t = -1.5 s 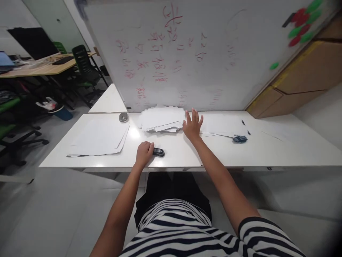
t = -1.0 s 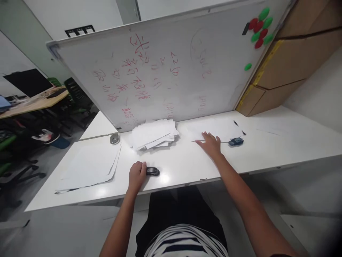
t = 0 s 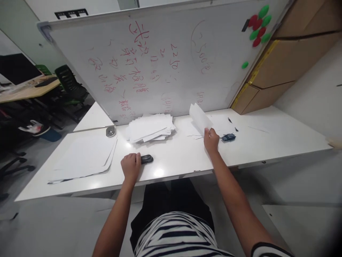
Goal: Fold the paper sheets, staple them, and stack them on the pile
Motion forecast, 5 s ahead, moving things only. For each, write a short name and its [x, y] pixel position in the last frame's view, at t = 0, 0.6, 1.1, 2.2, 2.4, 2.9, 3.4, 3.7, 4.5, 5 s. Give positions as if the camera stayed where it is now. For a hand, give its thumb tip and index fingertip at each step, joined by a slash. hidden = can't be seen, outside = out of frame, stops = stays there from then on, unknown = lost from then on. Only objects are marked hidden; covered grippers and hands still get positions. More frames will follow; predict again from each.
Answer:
white paper sheets: [201, 120] [165, 167] [168, 167] [170, 165] [167, 170] [171, 174] [168, 173] [166, 173] [162, 170] [163, 173]
left hand: [138, 156]/[139, 161] [156, 171]/[156, 166] [153, 168]/[149, 162] [152, 168]/[153, 164] [150, 166]/[149, 161] [149, 163]/[142, 160] [145, 161]/[139, 159] [148, 163]/[142, 160] [149, 141]/[149, 145] [147, 139]/[149, 145]
right hand: [206, 130]/[204, 133] [194, 176]/[192, 170] [186, 163]/[188, 158] [182, 174]/[181, 174] [184, 176]/[184, 178] [187, 183]/[188, 184] [184, 182]/[184, 181] [182, 180]/[183, 182] [182, 173]/[180, 173] [182, 174]/[179, 172]

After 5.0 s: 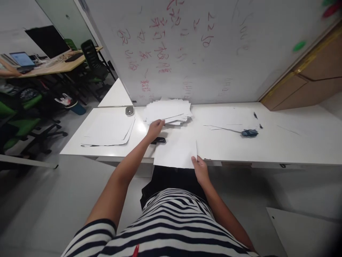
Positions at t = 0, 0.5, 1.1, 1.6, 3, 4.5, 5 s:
white paper sheets: [176, 152] [197, 149] [199, 134] [168, 111] stops
white paper sheets: [229, 118] [229, 118] [229, 118] [229, 118] [213, 114] [198, 165] [190, 172]
left hand: [164, 120]/[164, 126] [159, 147]/[156, 141] [160, 146]/[155, 141] [159, 144]/[153, 140] [159, 141]/[154, 138] unknown
right hand: [192, 157]/[189, 155] [219, 155]/[216, 154] [217, 143]/[215, 144] [182, 112]/[187, 105] [220, 121]/[217, 122] [215, 170]/[214, 165] [206, 174]/[202, 172]

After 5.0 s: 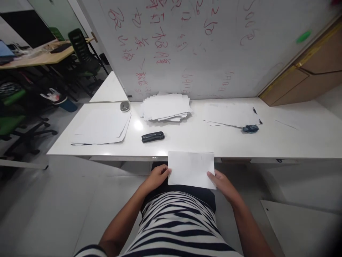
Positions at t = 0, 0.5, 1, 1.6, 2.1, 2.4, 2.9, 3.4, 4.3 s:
black stapler: [153, 137] [155, 137] [155, 137] [154, 140] [155, 148] [156, 148] [155, 149] [156, 146] [156, 143]
white paper sheets: [191, 169] [191, 158] [185, 156] [181, 160] [181, 164] [178, 165] [177, 164] [177, 162] [177, 157]
left hand: [170, 168]/[170, 173] [159, 140]/[155, 136] [159, 144]/[154, 137] [153, 145]/[155, 139] [148, 150]/[155, 146] [148, 151]/[155, 147] [149, 150]/[156, 147] [149, 149]/[158, 141] [152, 146]/[159, 142]
right hand: [208, 170]/[203, 169] [208, 163]/[204, 163] [201, 162]/[195, 161] [197, 166]/[190, 164] [195, 169]/[191, 167] [193, 170]/[189, 168] [192, 168]/[188, 166] [191, 166]/[188, 165] [192, 159]/[190, 157]

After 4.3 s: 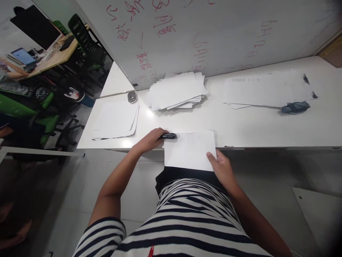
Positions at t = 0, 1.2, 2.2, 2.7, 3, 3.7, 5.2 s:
black stapler: [166, 136] [160, 136] [163, 135] [160, 134] [158, 134] [159, 130] [160, 127]
white paper sheets: [190, 150] [188, 148] [187, 149] [175, 111] [169, 92] [174, 89] [174, 89]
left hand: [163, 139]/[170, 134] [180, 123]/[178, 119] [165, 135]/[164, 126] [161, 136]/[160, 131] [159, 137]/[156, 132] [158, 132]/[149, 123] [160, 130]/[154, 124]

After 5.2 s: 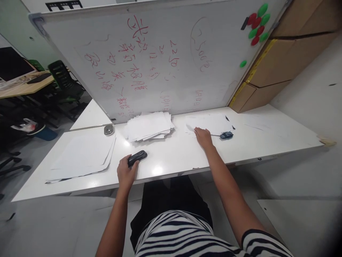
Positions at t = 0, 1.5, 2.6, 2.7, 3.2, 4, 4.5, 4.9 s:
white paper sheets: [206, 126] [207, 125] [203, 126] [204, 126] [203, 123] [196, 127] stops
left hand: [137, 161]/[131, 155] [137, 161]/[131, 155] [136, 161]/[128, 154] [143, 162]/[138, 155] [187, 135]/[187, 132] [181, 146]/[182, 148] [186, 147]/[187, 143] [184, 148]/[183, 149]
right hand: [196, 132]/[193, 130] [187, 133]/[190, 127] [193, 130]/[196, 124] [194, 130]/[197, 122] [202, 129]/[212, 121] [201, 128]/[203, 122] stops

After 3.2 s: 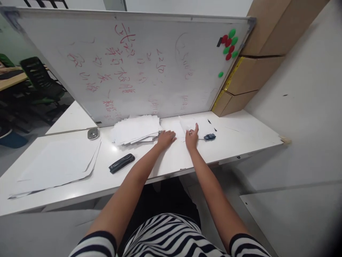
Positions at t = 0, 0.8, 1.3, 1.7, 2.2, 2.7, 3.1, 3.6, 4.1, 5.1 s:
white paper sheets: [190, 126] [184, 129] [185, 130] [184, 129] [182, 127] [184, 122] [237, 155] [156, 167] [165, 179] [162, 161]
left hand: [176, 137]/[176, 134] [170, 147]/[171, 149] [174, 149]/[175, 145] [172, 149]/[172, 150] [180, 123]/[180, 123] [174, 133]/[172, 128] [176, 127]/[177, 129] [137, 185]/[155, 173] [154, 184]/[152, 177] [144, 166]/[146, 164]
right hand: [189, 131]/[198, 123] [188, 130]/[190, 125] [189, 131]/[191, 125] [189, 130]/[191, 124] [179, 134]/[178, 130] [196, 133]/[195, 125] [237, 170]/[240, 163] [160, 189]/[150, 179] [183, 176]/[187, 165] [171, 166]/[172, 166]

